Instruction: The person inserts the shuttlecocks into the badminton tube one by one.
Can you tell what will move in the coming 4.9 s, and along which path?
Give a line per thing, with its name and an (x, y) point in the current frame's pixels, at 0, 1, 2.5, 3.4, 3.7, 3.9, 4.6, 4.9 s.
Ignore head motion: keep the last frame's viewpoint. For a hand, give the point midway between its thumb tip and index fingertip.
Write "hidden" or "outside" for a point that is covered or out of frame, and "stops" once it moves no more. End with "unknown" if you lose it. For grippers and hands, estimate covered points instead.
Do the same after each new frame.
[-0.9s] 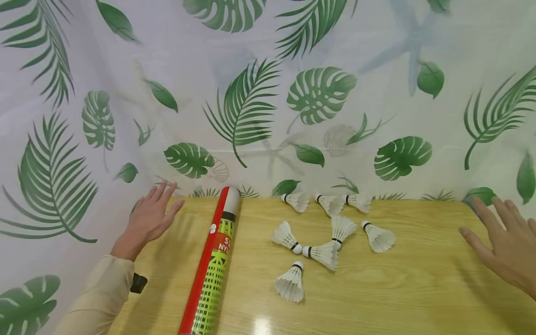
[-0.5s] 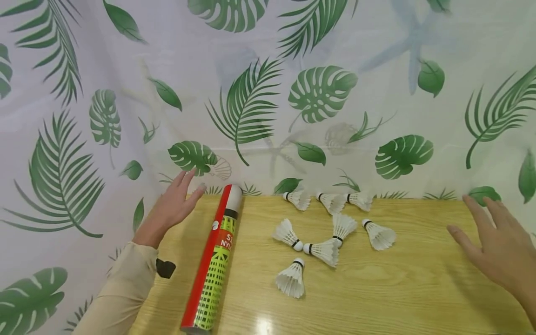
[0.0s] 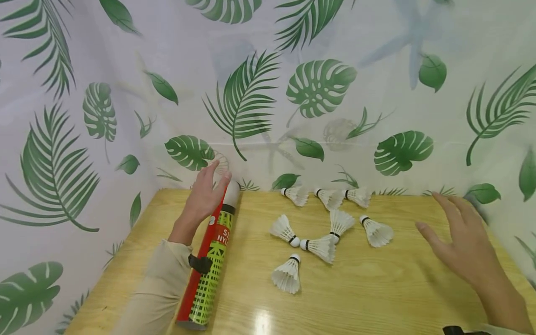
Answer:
red and green shuttlecock tube: (212, 255) (215, 253) (192, 217) (212, 214) (212, 213) (213, 213) (223, 218) (225, 221)
white feather shuttlecock: (376, 232) (372, 230) (384, 228) (392, 216) (390, 204) (391, 198) (395, 188) (386, 187)
left hand: (237, 168) (237, 199) (240, 177) (259, 182) (258, 183) (258, 184) (269, 190) (270, 194)
right hand: (421, 206) (375, 218) (387, 221) (401, 209) (401, 199) (401, 194) (410, 185) (401, 185)

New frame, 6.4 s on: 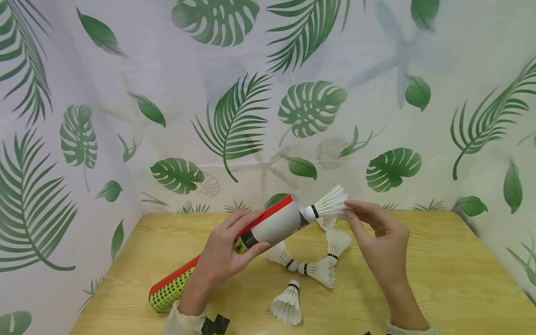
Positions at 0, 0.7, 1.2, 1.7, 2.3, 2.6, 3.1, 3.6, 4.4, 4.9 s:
red and green shuttlecock tube: (226, 254) (229, 255) (230, 255) (230, 255) (223, 253) (215, 251) (202, 251) stops
white feather shuttlecock: (327, 206) (313, 212) (306, 212) (305, 213) (298, 210) (289, 206) (274, 200) stops
white feather shuttlecock: (318, 271) (318, 271) (318, 271) (318, 271) (318, 271) (318, 271) (318, 271) (316, 267) (326, 256) (334, 237)
left hand: (275, 222) (279, 225) (282, 227) (281, 227) (273, 223) (264, 220) (254, 216) stops
right hand: (350, 206) (329, 216) (319, 221) (317, 222) (326, 220) (330, 233) (328, 248) (322, 254) (334, 244) (345, 230)

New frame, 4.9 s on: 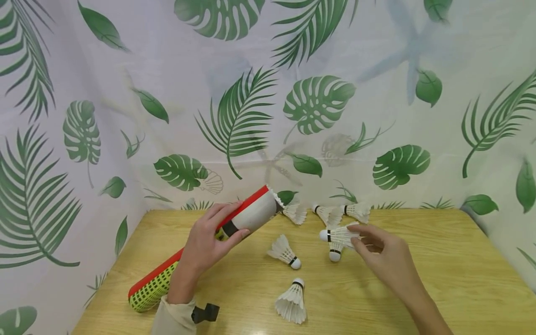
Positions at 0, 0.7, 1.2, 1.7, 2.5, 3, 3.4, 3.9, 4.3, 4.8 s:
red and green shuttlecock tube: (204, 248) (209, 249) (217, 250) (223, 251) (229, 254) (230, 256) stops
white feather shuttlecock: (276, 198) (282, 200) (291, 205) (299, 207) hidden hidden hidden hidden hidden hidden
white feather shuttlecock: (340, 236) (350, 208) (347, 196) (336, 202) (322, 209) (315, 214) (315, 215) (312, 214) (312, 218) (312, 219)
left hand: (256, 213) (260, 214) (268, 219) (274, 221) (281, 227) (284, 228) stops
right hand: (351, 229) (363, 205) (360, 199) (351, 202) (336, 209) (326, 215) (325, 215) (319, 216) stops

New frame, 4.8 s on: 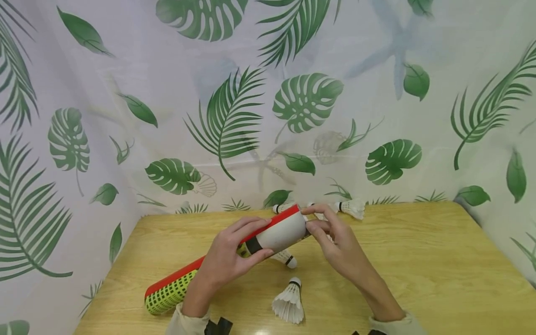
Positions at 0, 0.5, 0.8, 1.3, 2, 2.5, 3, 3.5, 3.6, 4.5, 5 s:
red and green shuttlecock tube: (226, 260) (215, 257) (205, 256) (199, 256) (200, 256) (200, 256) (202, 256) (205, 255) (205, 254) (219, 256) (223, 257)
white feather shuttlecock: (304, 218) (293, 211) hidden hidden hidden hidden hidden hidden hidden hidden hidden
white feather shuttlecock: (289, 301) (289, 301) (289, 301) (288, 299) (309, 290) (323, 261) (332, 236) (338, 214) (337, 211) (322, 202) (305, 213)
left hand: (280, 231) (268, 224) (259, 220) (255, 219) (255, 219) (255, 219) (255, 219) (257, 219) (257, 219) (269, 225) (274, 228)
right hand: (310, 215) (309, 229) (297, 263) (287, 297) (317, 279) (331, 251) (344, 228) (351, 209) (351, 205) (338, 199) (315, 212)

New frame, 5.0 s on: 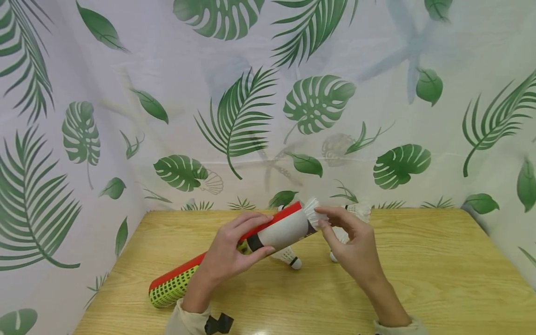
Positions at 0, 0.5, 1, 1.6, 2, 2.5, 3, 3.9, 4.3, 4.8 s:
red and green shuttlecock tube: (230, 255) (232, 257) (233, 257) (201, 252) (189, 253) (194, 253) (204, 255) (228, 257) (233, 259) (240, 261)
white feather shuttlecock: (287, 257) (287, 257) (287, 257) (287, 257) (282, 254) (292, 263) (314, 237) (334, 211) (324, 216) (320, 218)
left hand: (282, 228) (284, 231) (285, 232) (254, 215) (242, 212) (248, 214) (258, 217) (280, 227) (285, 230) (291, 234)
right hand: (323, 213) (318, 217) (317, 216) (307, 219) (293, 243) (305, 250) (327, 229) (351, 210) (338, 217) (329, 225)

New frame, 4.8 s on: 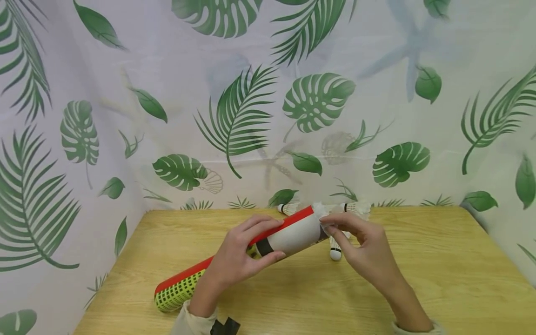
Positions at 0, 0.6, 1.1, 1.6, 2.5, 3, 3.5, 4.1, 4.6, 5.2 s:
red and green shuttlecock tube: (240, 260) (241, 260) (241, 260) (231, 258) (230, 258) (229, 258) (232, 258) (236, 260) (238, 260) (241, 262)
white feather shuttlecock: (337, 245) (337, 245) (337, 245) (337, 245) (333, 249) (339, 237) (347, 217) (337, 214) (327, 216) (326, 221)
right hand: (329, 223) (328, 222) (327, 222) (343, 211) (339, 233) (341, 227) (352, 212) (342, 215) (328, 222) (328, 224)

